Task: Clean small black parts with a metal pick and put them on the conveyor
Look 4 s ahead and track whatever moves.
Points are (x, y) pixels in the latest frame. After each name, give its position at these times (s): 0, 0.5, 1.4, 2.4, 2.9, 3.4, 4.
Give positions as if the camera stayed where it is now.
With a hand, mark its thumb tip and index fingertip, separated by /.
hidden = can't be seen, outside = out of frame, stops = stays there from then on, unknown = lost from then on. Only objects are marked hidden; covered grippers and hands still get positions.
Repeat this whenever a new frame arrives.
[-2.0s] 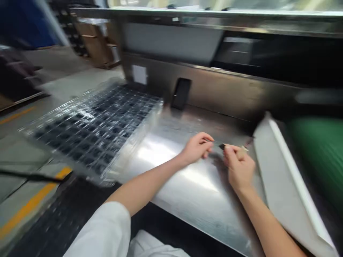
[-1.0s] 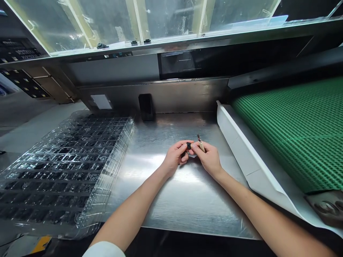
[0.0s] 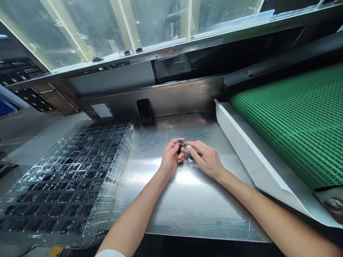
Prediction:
metal pick tool: (190, 148) (191, 148) (195, 148) (196, 144) (203, 141) (226, 137) (211, 144)
right hand: (190, 148)/(184, 144) (190, 147)/(188, 149) (191, 146)/(189, 149) (193, 143)/(191, 146) (199, 138)/(195, 140) (232, 125)/(222, 129) (211, 133)/(207, 138)

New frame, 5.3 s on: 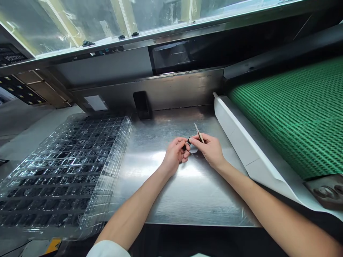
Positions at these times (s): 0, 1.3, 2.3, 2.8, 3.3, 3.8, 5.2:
metal pick tool: (199, 134) (191, 143) (192, 143) (192, 142) (192, 143) (192, 143) (199, 133)
small black part: (188, 142) (180, 137) (180, 137) (181, 137) (181, 138) (181, 138) hidden
left hand: (187, 140)/(187, 141) (181, 136)/(181, 132) (181, 136)/(182, 133) (181, 137)/(183, 133) (181, 137)/(183, 133) (182, 137)/(184, 134) (183, 139)/(177, 140)
right hand: (190, 137)/(191, 142) (188, 141)/(191, 149) (188, 141)/(194, 149) (189, 140)/(194, 148) (188, 141)/(194, 148) (189, 141)/(192, 148) (203, 129)/(195, 136)

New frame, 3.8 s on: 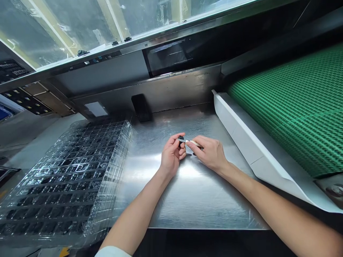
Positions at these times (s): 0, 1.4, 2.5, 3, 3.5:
metal pick tool: (192, 143) (199, 133) (208, 128) (197, 133) (192, 144)
left hand: (181, 139)/(183, 135) (182, 140)/(177, 141) (186, 140)/(184, 140) stops
right hand: (188, 142)/(193, 149) (202, 129)/(195, 136) (208, 126)/(203, 134) (196, 135)/(195, 140) (188, 142)/(189, 147)

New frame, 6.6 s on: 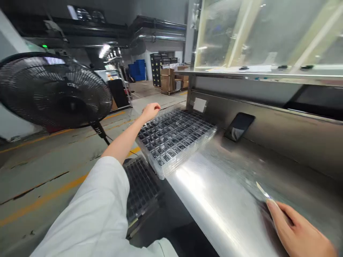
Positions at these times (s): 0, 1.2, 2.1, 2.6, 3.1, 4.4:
metal pick tool: hidden (311, 222) (318, 234) (320, 236) (321, 237) (327, 240)
left hand: (157, 110)/(160, 110) (298, 208)/(303, 214) (300, 211)/(301, 217) (302, 214)/(302, 219) (306, 216)/(305, 222) (323, 219)/(294, 215)

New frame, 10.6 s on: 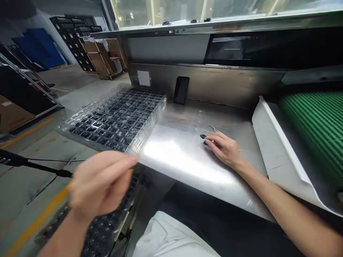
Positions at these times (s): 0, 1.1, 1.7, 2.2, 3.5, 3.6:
metal pick tool: (221, 136) (218, 135) (231, 134) (233, 136) stops
small black part: (203, 136) (207, 125) (219, 130) (221, 134) (220, 132) (219, 132)
left hand: (146, 164)/(157, 157) (213, 127)/(205, 124) (223, 132)/(219, 131) (223, 133)/(220, 134) (221, 130)/(219, 132) (221, 129)/(219, 132)
right hand: (210, 139)/(207, 139) (222, 135)/(222, 137) (226, 132)/(222, 128) (224, 132)/(221, 132) (223, 132)/(220, 137) (222, 132)/(220, 137)

